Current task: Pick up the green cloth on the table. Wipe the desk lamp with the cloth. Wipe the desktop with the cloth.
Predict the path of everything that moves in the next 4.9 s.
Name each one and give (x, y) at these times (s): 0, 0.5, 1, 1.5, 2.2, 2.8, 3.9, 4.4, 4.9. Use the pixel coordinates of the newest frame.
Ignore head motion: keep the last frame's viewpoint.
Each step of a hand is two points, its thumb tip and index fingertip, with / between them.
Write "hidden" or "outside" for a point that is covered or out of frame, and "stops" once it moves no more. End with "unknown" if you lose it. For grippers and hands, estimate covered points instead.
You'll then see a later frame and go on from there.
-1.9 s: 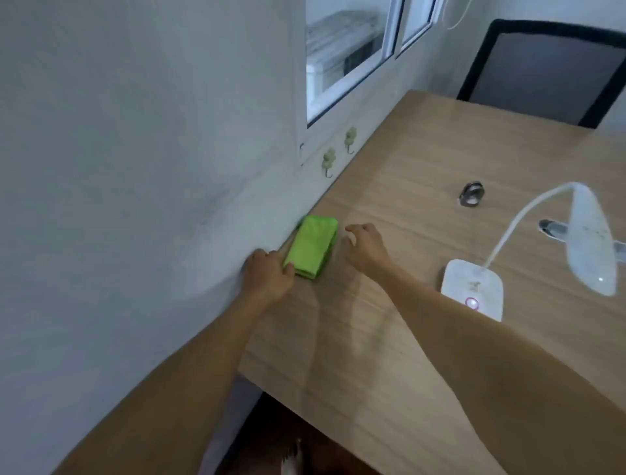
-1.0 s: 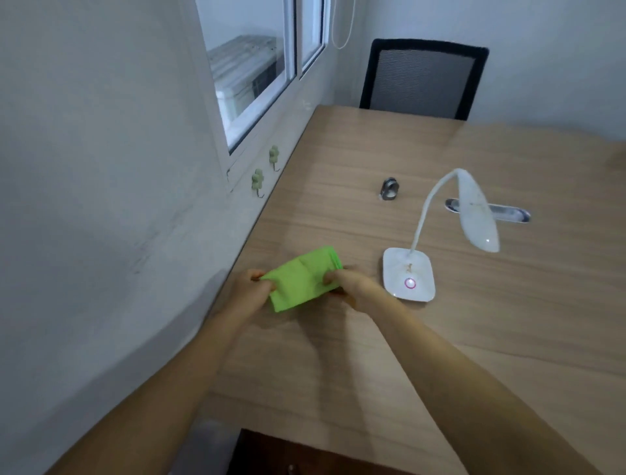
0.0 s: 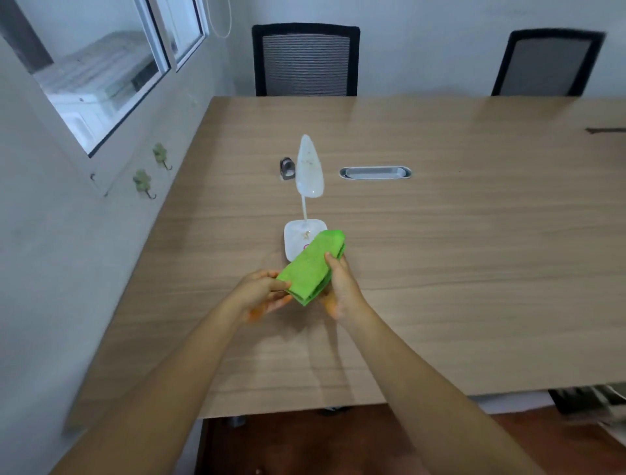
green cloth: (312, 266) (329, 248) (335, 128) (316, 199) (305, 193) (306, 179) (321, 254) (315, 238) (300, 255)
left hand: (290, 287)/(289, 277) (286, 250)/(285, 256) (308, 131)/(309, 140) (312, 135)/(309, 140) (311, 136)/(310, 143) (310, 136)/(311, 142) (311, 137)/(311, 139) (260, 253)/(250, 238) (251, 288)/(241, 269)
right hand: (322, 254)/(319, 241) (331, 244)/(332, 240) (356, 146)/(335, 114) (356, 204)/(313, 195) (346, 200)/(307, 193) (346, 197)/(310, 179) (347, 257)/(310, 246) (339, 257)/(326, 241) (324, 273)/(307, 258)

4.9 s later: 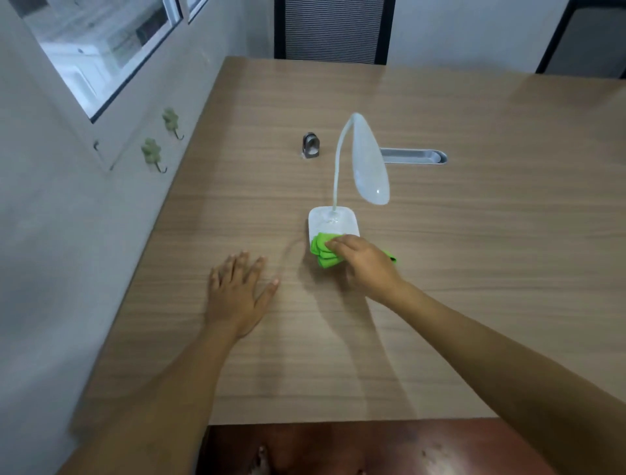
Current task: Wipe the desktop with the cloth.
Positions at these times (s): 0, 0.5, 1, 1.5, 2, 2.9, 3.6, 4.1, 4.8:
green cloth: (329, 250) (329, 251) (318, 259) (313, 250) (279, 222) (276, 220) (340, 242) (351, 224) (372, 228)
right hand: (355, 272)/(335, 253) (349, 268)/(331, 254) (323, 272)/(314, 267) (303, 262)/(302, 266) (302, 228)/(293, 208) (303, 231)/(295, 216) (362, 250)/(343, 232) (362, 225)/(355, 214) (383, 240)/(373, 221)

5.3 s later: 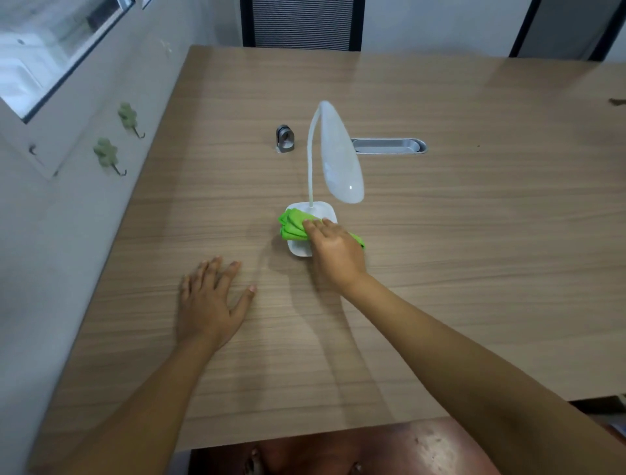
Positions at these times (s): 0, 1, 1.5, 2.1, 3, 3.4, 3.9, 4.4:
green cloth: (300, 225) (311, 234) (307, 247) (301, 229) (314, 246) (328, 218) (328, 228) (351, 228)
right hand: (322, 244)/(311, 234) (318, 262)/(311, 230) (318, 280)/(314, 251) (292, 250)/(302, 216) (334, 261)/(312, 246) (352, 236)/(330, 218) (349, 244)/(330, 229) (369, 246)/(357, 222)

